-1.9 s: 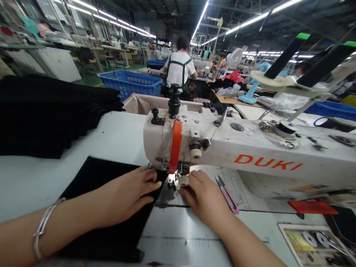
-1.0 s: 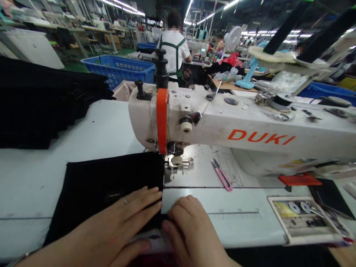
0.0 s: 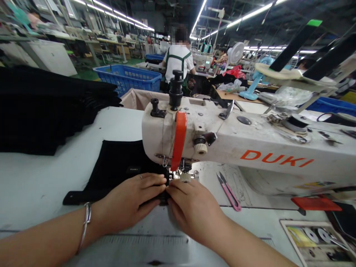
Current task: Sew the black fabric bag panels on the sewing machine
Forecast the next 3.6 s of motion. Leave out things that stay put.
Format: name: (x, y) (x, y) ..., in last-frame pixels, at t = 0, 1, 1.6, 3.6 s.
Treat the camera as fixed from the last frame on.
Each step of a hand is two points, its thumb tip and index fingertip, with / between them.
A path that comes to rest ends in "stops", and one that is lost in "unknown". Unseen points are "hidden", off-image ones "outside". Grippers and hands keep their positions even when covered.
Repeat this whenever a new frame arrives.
black fabric bag panel: (125, 172) (130, 159) (128, 155) hidden
left hand: (158, 199)/(169, 190) (161, 182)/(166, 182) (164, 172)/(167, 175) unknown
right hand: (171, 199)/(165, 194) (174, 189)/(168, 188) (176, 179)/(172, 182) unknown

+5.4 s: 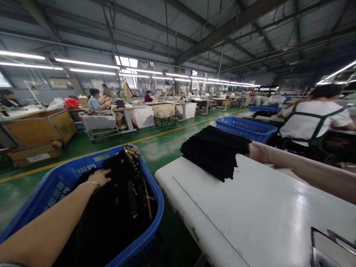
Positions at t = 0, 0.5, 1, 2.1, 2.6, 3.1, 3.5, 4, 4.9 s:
black fabric bag panel: hidden hidden (213, 148) outside outside hidden outside (278, 262) (285, 263)

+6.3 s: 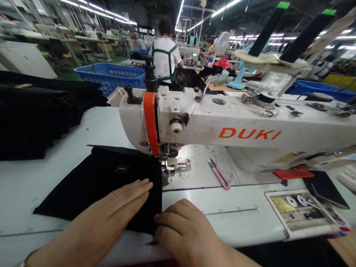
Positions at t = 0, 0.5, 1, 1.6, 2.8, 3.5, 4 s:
black fabric bag panel: (108, 189) (109, 189) (110, 178) (114, 175) (116, 156) (112, 140) (111, 140)
left hand: (124, 215)/(149, 196) (139, 221)/(164, 200) (146, 204)/(165, 188) (143, 215)/(160, 215) (151, 181)/(160, 183) (154, 160)/(160, 161) (153, 159)/(159, 160)
right hand: (155, 238)/(155, 236) (157, 226)/(158, 239) (156, 219)/(157, 228) (161, 221)/(159, 229) (163, 196)/(158, 190) (167, 180)/(163, 175) (183, 153)/(181, 155)

